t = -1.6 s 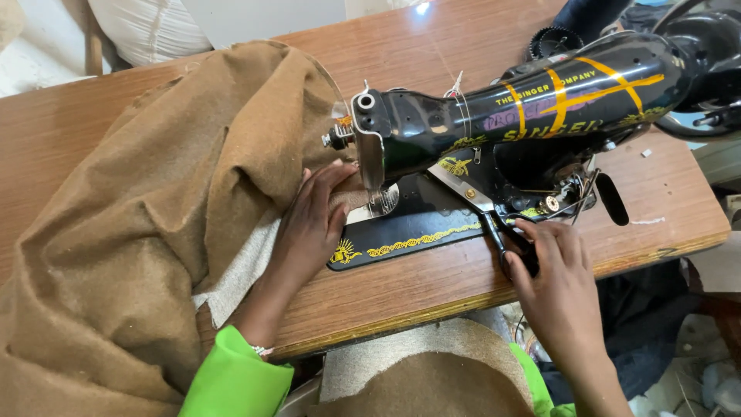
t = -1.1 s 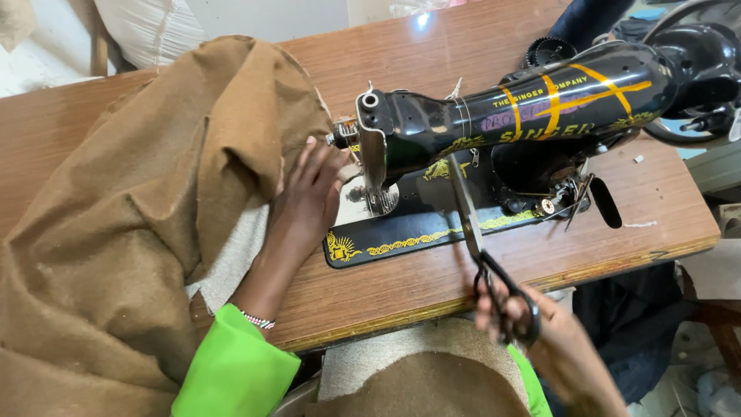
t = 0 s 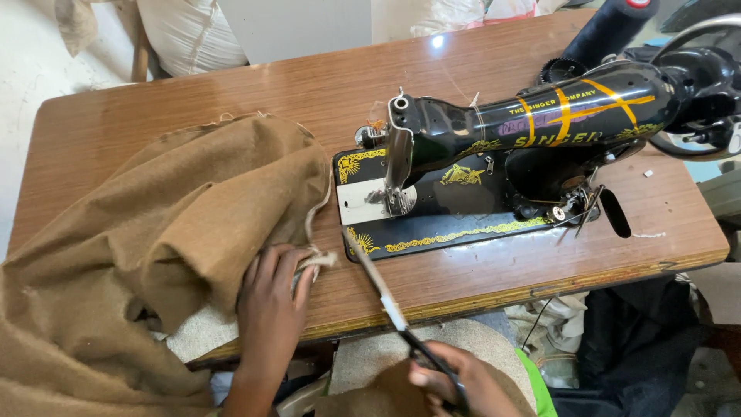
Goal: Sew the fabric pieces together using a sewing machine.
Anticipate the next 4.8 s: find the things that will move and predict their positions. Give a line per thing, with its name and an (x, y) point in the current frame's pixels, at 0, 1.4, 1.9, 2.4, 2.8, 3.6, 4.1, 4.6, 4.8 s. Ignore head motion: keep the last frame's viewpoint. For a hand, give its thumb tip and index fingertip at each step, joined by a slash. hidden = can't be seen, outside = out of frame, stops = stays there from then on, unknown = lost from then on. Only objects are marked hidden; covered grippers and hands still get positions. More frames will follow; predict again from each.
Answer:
black-handled tailor's scissors: (397, 319) (500, 206) stops
brown fabric with beige reverse side: (156, 261) (244, 316) (190, 362) (166, 312) (218, 284) (245, 266) (262, 280) (211, 298) (213, 359)
right hand: (411, 374)/(418, 376) (367, 228)/(351, 211) (370, 293)/(342, 292) (363, 288)/(341, 295) (421, 275)/(397, 268) (438, 286)/(425, 268) (439, 317)/(454, 256) (366, 357)/(357, 322) (321, 399)/(309, 385)

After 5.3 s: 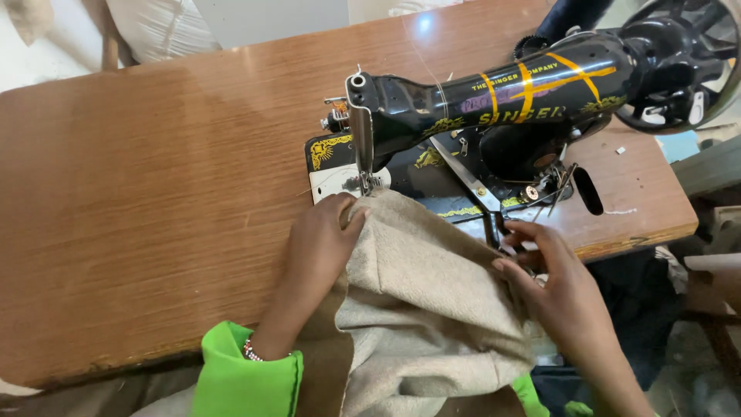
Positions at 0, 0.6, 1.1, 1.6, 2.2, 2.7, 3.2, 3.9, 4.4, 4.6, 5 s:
brown fabric with beige reverse side: (417, 307) (400, 321) (398, 319) (396, 316) (391, 305) (392, 303) (380, 315) (367, 321) (375, 322) stops
left hand: (365, 212)/(353, 212) (364, 219)/(354, 207) (387, 259)/(380, 218) (386, 238)/(376, 202) (386, 229)/(372, 193) (385, 223)/(371, 187) (379, 231)/(374, 202) (359, 239)/(368, 207) (382, 252)/(373, 213) stops
right hand: (492, 263)/(496, 237) (380, 283)/(375, 225) (387, 273)/(387, 224) (383, 219)/(374, 190) (387, 219)/(375, 195) (388, 213)/(373, 183) (396, 241)/(382, 218) (375, 277)/(366, 258) (382, 289)/(382, 238) (384, 284)/(385, 238) (382, 282)/(382, 234)

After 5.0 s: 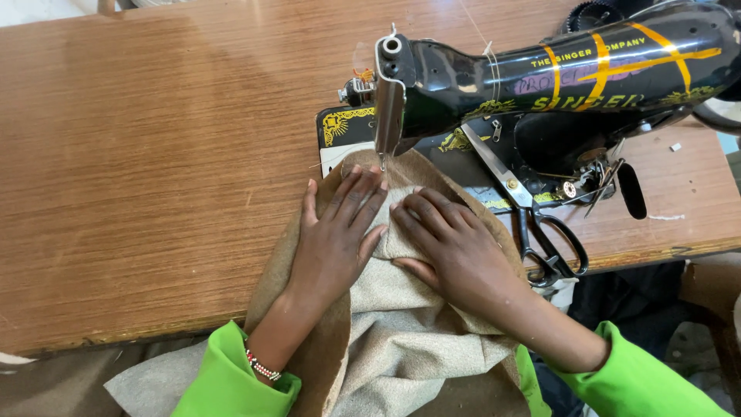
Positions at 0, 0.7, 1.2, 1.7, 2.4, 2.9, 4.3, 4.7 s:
brown fabric with beige reverse side: (380, 299) (379, 297) (379, 296) (375, 299) (370, 299) (347, 277) (325, 293) (312, 293)
left hand: (391, 227)/(390, 187) (393, 214)/(390, 188) (393, 210)/(388, 185) (391, 207)/(382, 177) (245, 271)/(239, 243) (294, 196)/(311, 157) (403, 255)/(408, 223) (393, 245)/(393, 198)
right hand: (393, 263)/(396, 213) (392, 247)/(398, 198) (395, 240)/(400, 193) (398, 248)/(402, 201) (440, 247)/(431, 219) (418, 270)/(413, 251) (439, 238)/(430, 191) (399, 242)/(396, 205)

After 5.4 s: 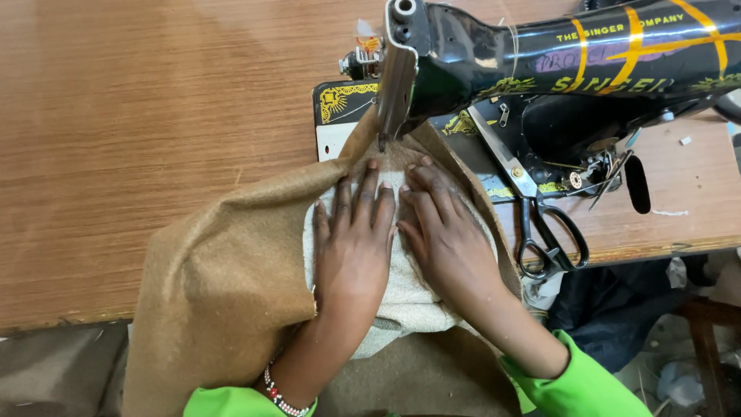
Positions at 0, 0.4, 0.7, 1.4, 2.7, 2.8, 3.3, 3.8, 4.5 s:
brown fabric with beige reverse side: (303, 272) (303, 266) (302, 263) (295, 255) (289, 254) (290, 254) (288, 252) (282, 251) (283, 248)
left hand: (391, 226)/(389, 191) (394, 215)/(391, 179) (395, 208)/(393, 167) (391, 193)/(383, 153) (386, 203)/(390, 170) (386, 200)/(389, 167) (385, 193)/(388, 168) (377, 187)/(387, 169) (389, 204)/(389, 169)
right hand: (396, 226)/(406, 196) (394, 217)/(404, 186) (395, 210)/(405, 179) (393, 198)/(404, 165) (393, 209)/(393, 171) (393, 207)/(393, 168) (393, 195)/(396, 159) (395, 205)/(391, 178) (400, 231)/(406, 214)

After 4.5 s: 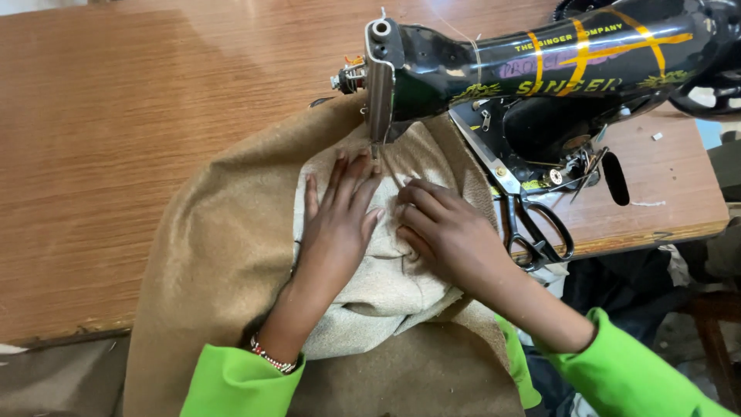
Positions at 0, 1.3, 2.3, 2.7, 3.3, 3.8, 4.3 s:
brown fabric with beige reverse side: (284, 255) (305, 230) (310, 220) (310, 218) (311, 221) (310, 226) (313, 228)
left hand: (383, 210)/(382, 177) (391, 181)/(386, 154) (403, 168)/(391, 153) (403, 172)/(397, 149) (407, 185)/(398, 153) (406, 183)/(399, 153) (408, 177)/(393, 148)
right hand: (394, 234)/(399, 218) (502, 255)/(500, 203) (739, 202)/(665, 195) (509, 197)/(493, 170) (414, 197)/(407, 173) (412, 191)/(409, 165) (413, 186)/(411, 161)

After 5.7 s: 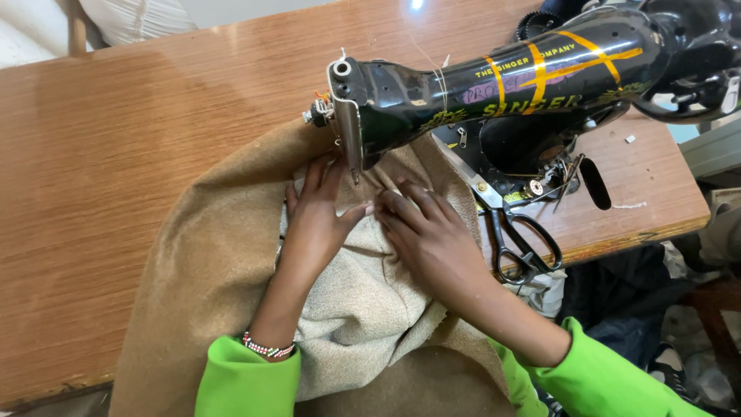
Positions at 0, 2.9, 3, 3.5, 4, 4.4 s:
brown fabric with beige reverse side: (313, 284) (216, 248) (210, 237) (205, 250) (209, 250) (220, 238)
right hand: (383, 230)/(378, 213) (378, 230)/(367, 229) (375, 225)/(366, 226) (371, 252)/(361, 240) (370, 230)/(357, 233) (374, 227)/(374, 226)

